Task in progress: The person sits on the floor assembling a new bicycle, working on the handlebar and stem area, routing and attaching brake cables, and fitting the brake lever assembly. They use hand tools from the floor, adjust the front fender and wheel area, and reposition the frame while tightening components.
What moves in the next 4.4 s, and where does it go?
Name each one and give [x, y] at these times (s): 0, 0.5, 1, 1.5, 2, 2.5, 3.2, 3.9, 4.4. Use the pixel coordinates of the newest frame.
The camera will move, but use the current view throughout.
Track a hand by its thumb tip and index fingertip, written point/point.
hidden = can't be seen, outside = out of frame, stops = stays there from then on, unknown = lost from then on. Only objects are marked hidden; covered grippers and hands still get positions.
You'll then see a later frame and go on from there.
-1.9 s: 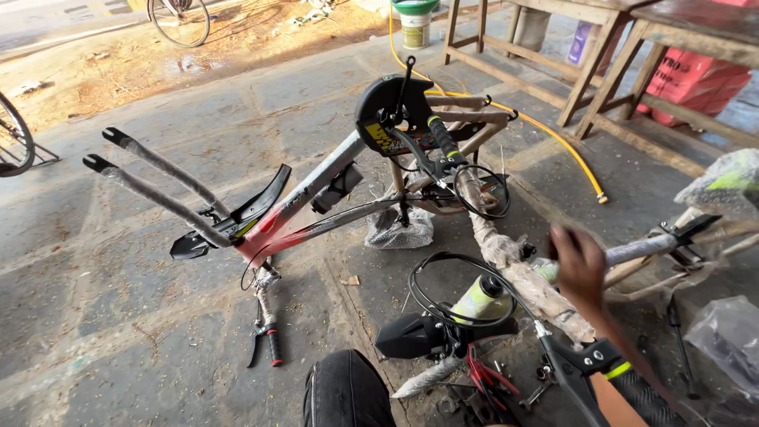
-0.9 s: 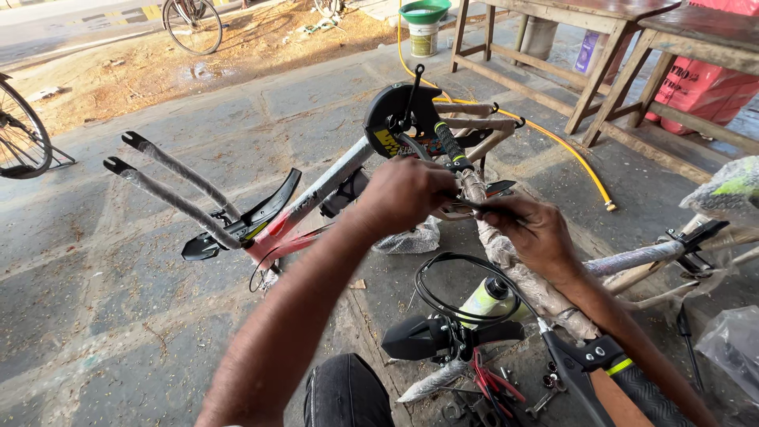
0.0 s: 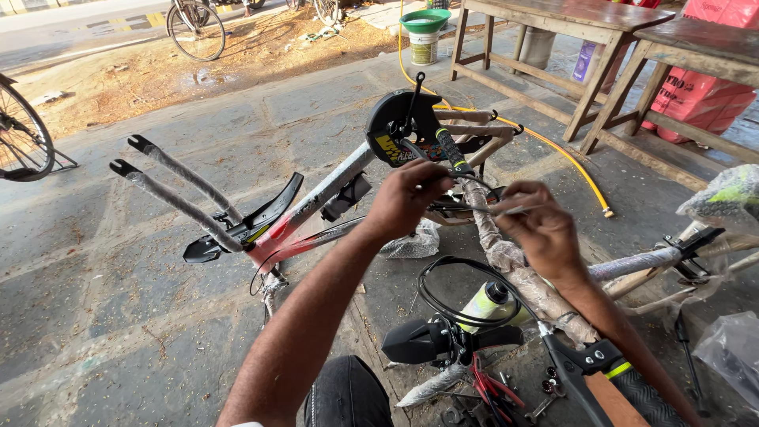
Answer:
lime-green bicycle frame with wrapped handlebar: [522, 297] [522, 297] [522, 297] [522, 297] [522, 297] [522, 297] [522, 297] [522, 314] [522, 321]
black brake cable: [472, 193] [500, 197] [504, 204] [495, 223] [461, 201] [476, 263] [475, 281] [480, 404] [480, 404]
left hand: [453, 185]/[450, 178] [489, 194]/[486, 190] [485, 185]/[474, 187] [499, 214]/[491, 222] [442, 194]/[430, 180] [418, 295]/[411, 286] [448, 190]/[450, 181] unknown
right hand: [502, 217]/[497, 207] [487, 213]/[517, 221] [467, 238]/[469, 226] [476, 221]/[475, 224] [471, 212]/[462, 202] [467, 220]/[470, 208] [461, 213]/[467, 209] [535, 222]/[541, 218] [518, 406]/[523, 402]

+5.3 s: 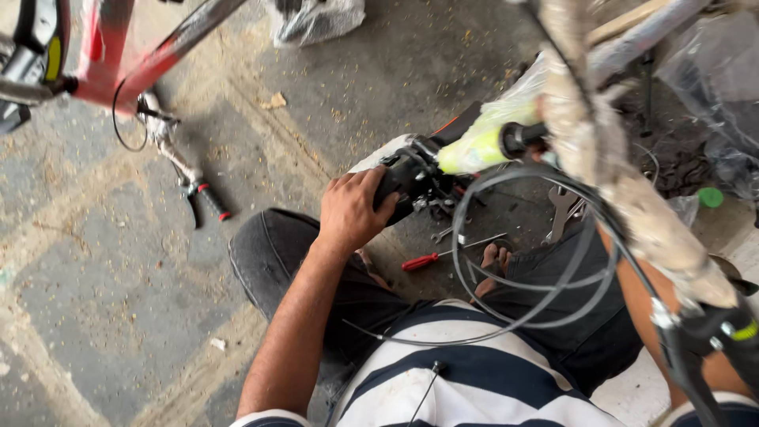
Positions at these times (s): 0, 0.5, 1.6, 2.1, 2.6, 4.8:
lime-green bicycle frame with wrapped handlebar: [510, 130] [498, 38] [495, 36] [490, 26] [486, 16] [387, 58]
left hand: [394, 197]/[380, 168] [353, 160]/[339, 137] [349, 174]/[346, 153] unknown
right hand: [599, 67]/[576, 54] [494, 19]/[520, 27] [473, 68]/[508, 56] unknown

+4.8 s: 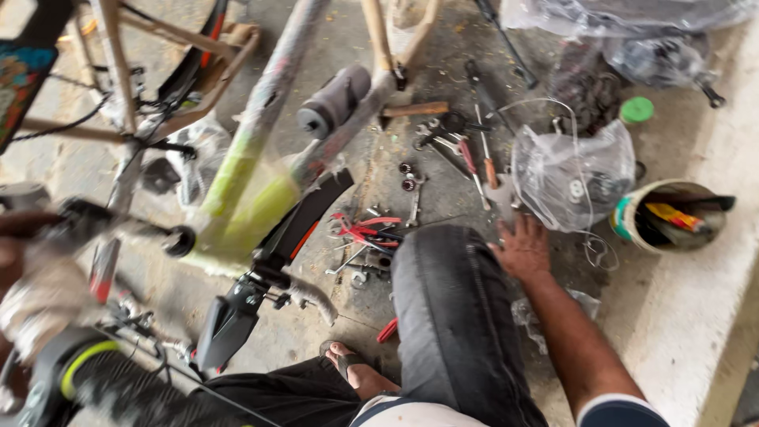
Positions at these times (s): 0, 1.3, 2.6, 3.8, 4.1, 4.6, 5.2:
lime-green bicycle frame with wrapped handlebar: [243, 208] [242, 215] [247, 195] [339, 141] [214, 273] stops
black brake cable: [245, 406] [245, 406] [245, 406] [245, 406] [245, 406] [200, 364] [167, 383]
small silver brake cable guide tube: hidden hidden hidden hidden hidden [401, 312] [303, 293]
left hand: [20, 235]/[43, 224] [130, 313]/[137, 308] [118, 265]/[99, 269] [165, 204]/[128, 161] outside/[86, 420] outside [311, 346]/[308, 337]
right hand: [488, 243]/[498, 218] [475, 139]/[477, 132] [491, 139]/[492, 112] [351, 289]/[356, 283] [354, 306]/[362, 292] [385, 357]/[379, 348] [280, 300]/[283, 289]

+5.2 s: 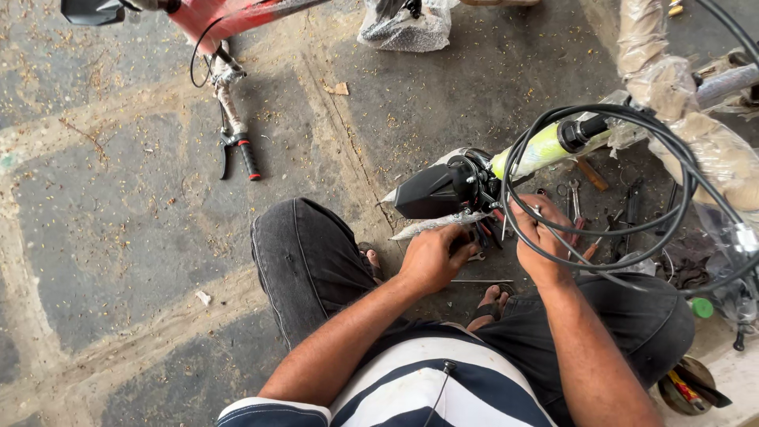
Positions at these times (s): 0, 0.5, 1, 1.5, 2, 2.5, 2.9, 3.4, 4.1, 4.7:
small silver brake cable guide tube: [540, 216] [535, 214] [512, 216] [512, 218] [513, 217] [517, 217] [516, 218] [514, 216] [484, 230] [482, 230]
left hand: [474, 249]/[467, 240] [463, 254]/[455, 247] [462, 223]/[458, 224] [466, 215]/[463, 222] [472, 226]/[464, 221] [472, 229]/[462, 226] [472, 224]/[464, 223] [468, 221]/[463, 217] [464, 220]/[459, 213] [467, 221]/[459, 223]
right hand: [516, 203]/[513, 198] [513, 200]/[511, 195] [493, 213]/[501, 210] [492, 219]/[483, 203] [492, 211]/[484, 200] [490, 211]/[482, 203] [493, 215]/[481, 208] [489, 212]/[480, 207] [484, 237]/[483, 228] [480, 242]/[487, 236]

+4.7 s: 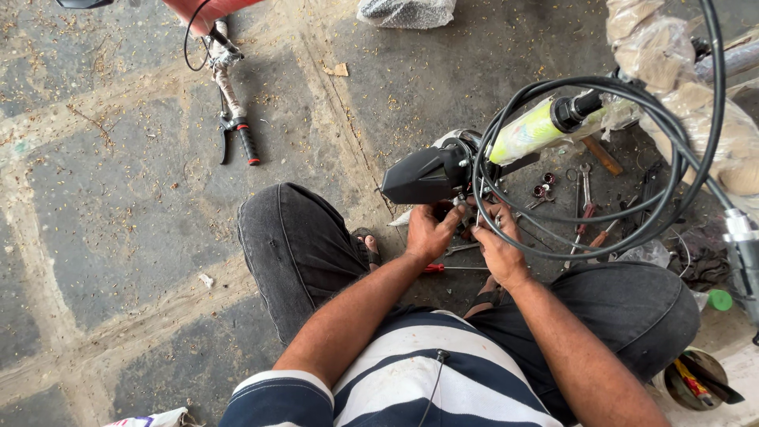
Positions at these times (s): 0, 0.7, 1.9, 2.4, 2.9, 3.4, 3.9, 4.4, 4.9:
left hand: [462, 207]/[455, 208] [458, 199]/[455, 190] [449, 192]/[445, 185] [442, 190]/[440, 189] [441, 188]/[441, 190] [445, 190]/[442, 184] [444, 190]/[441, 189] [439, 187]/[439, 191] [438, 189]/[438, 190]
right hand: [476, 228]/[484, 222] [482, 196]/[472, 183] [470, 194]/[467, 190] [471, 187]/[459, 183] [464, 185]/[454, 180] [467, 181]/[452, 178] stops

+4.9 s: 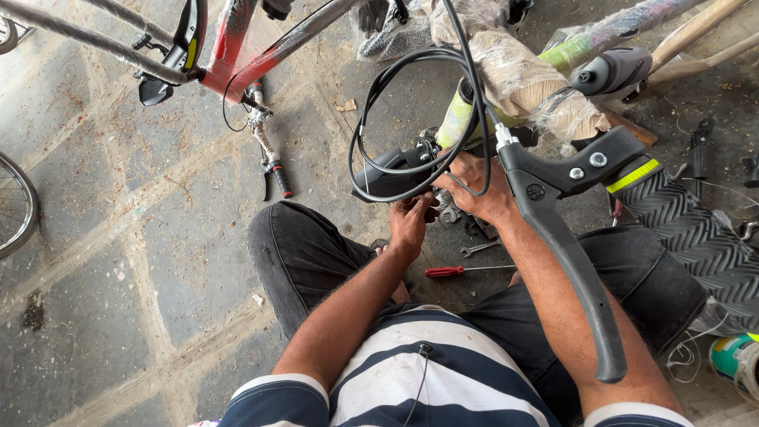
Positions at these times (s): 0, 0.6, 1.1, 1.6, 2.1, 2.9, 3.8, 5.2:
right hand: [452, 177]/[430, 177] [447, 179]/[430, 176] [438, 182]/[434, 180] [437, 180]/[434, 176] [443, 180]/[430, 177] [444, 179]/[425, 175] [432, 178]/[432, 165] [432, 179]/[433, 171]

